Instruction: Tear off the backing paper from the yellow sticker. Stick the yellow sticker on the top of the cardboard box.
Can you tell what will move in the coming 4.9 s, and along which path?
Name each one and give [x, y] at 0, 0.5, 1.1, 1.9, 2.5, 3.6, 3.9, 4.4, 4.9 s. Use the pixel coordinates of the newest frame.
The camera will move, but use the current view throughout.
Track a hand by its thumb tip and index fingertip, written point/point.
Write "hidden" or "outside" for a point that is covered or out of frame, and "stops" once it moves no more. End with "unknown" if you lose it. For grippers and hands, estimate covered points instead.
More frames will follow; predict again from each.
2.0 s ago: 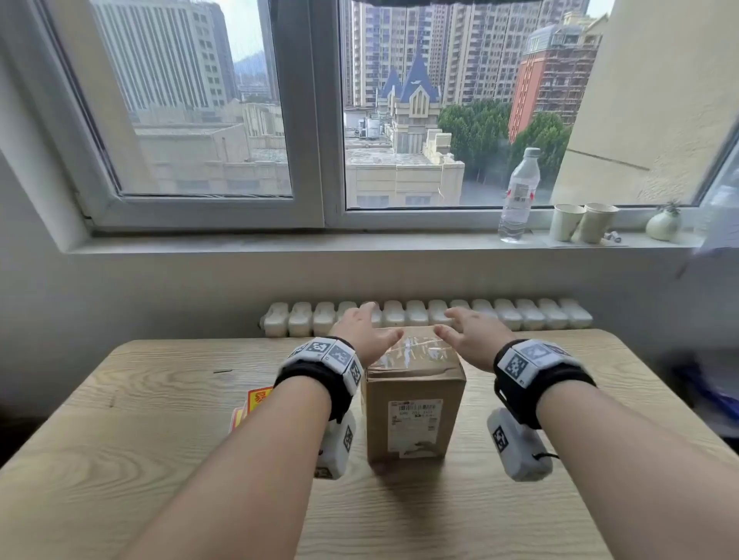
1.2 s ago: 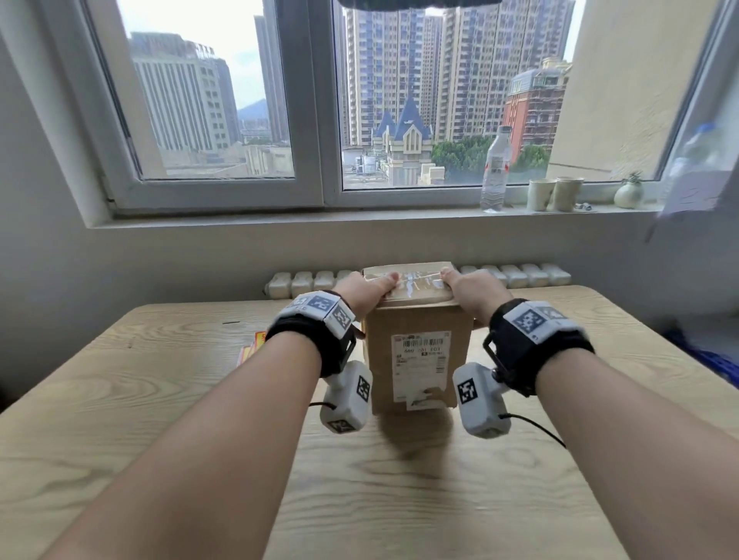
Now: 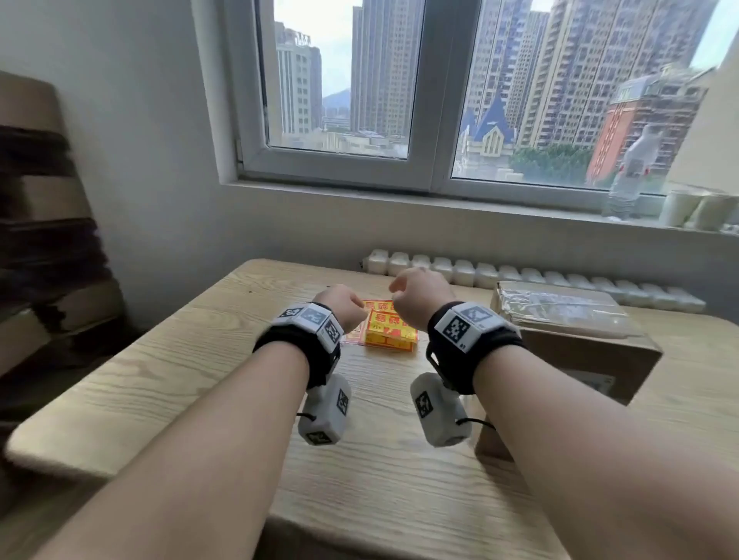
yellow sticker with red print: [390, 330] [389, 325] [378, 306] [382, 298] [404, 313] [396, 325] [393, 310] [503, 242] [568, 286]
white backing paper: hidden hidden hidden hidden [389, 334] [394, 407] [394, 407] [394, 407] hidden
left hand: [364, 314]/[368, 321] [350, 331]/[360, 336] [364, 284]/[371, 306] [369, 292]/[379, 302] [378, 304]/[386, 303] [392, 275]/[377, 305] [372, 284]/[371, 285] [457, 234]/[455, 228] [545, 304]/[532, 283]
right hand: [399, 293]/[388, 292] [391, 344]/[387, 343] [402, 324]/[384, 319] [412, 322]/[386, 320] [400, 309]/[396, 311] [394, 306]/[389, 303] [396, 295]/[403, 290] [541, 260]/[539, 248] [613, 311]/[594, 291]

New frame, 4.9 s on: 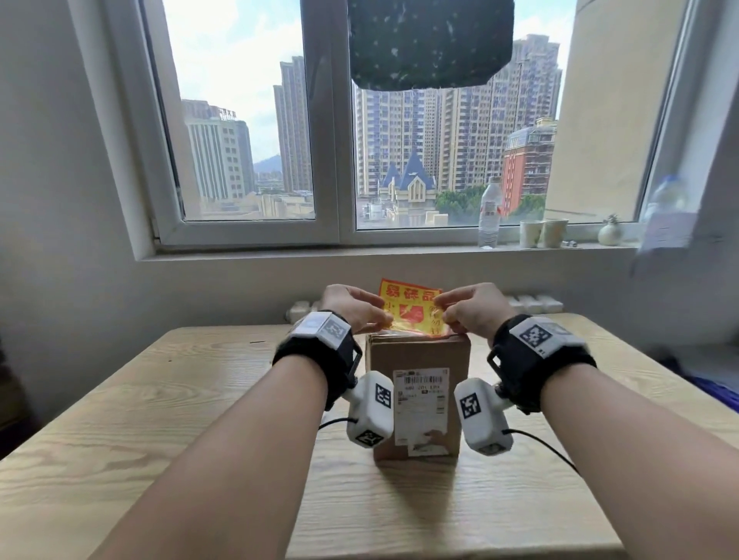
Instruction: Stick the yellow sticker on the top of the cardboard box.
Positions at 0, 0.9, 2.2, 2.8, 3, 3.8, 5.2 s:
cardboard box: [417, 390] [417, 390] [417, 390] [417, 390] [417, 390] [417, 390] [406, 306]
yellow sticker with red print: [412, 307] [412, 315] [415, 317] [414, 328] [415, 327] [414, 328] [404, 276]
left hand: [392, 323]/[386, 309] [399, 337]/[391, 321] [422, 318]/[378, 309] [388, 310]/[408, 303] [387, 313]/[394, 308] [364, 316]/[362, 317] [400, 296]/[389, 288]
right hand: [446, 320]/[433, 308] [440, 329]/[436, 313] [419, 317]/[440, 294] [436, 313]/[415, 307] [436, 317]/[419, 313] [451, 300]/[456, 318] [439, 272]/[430, 291]

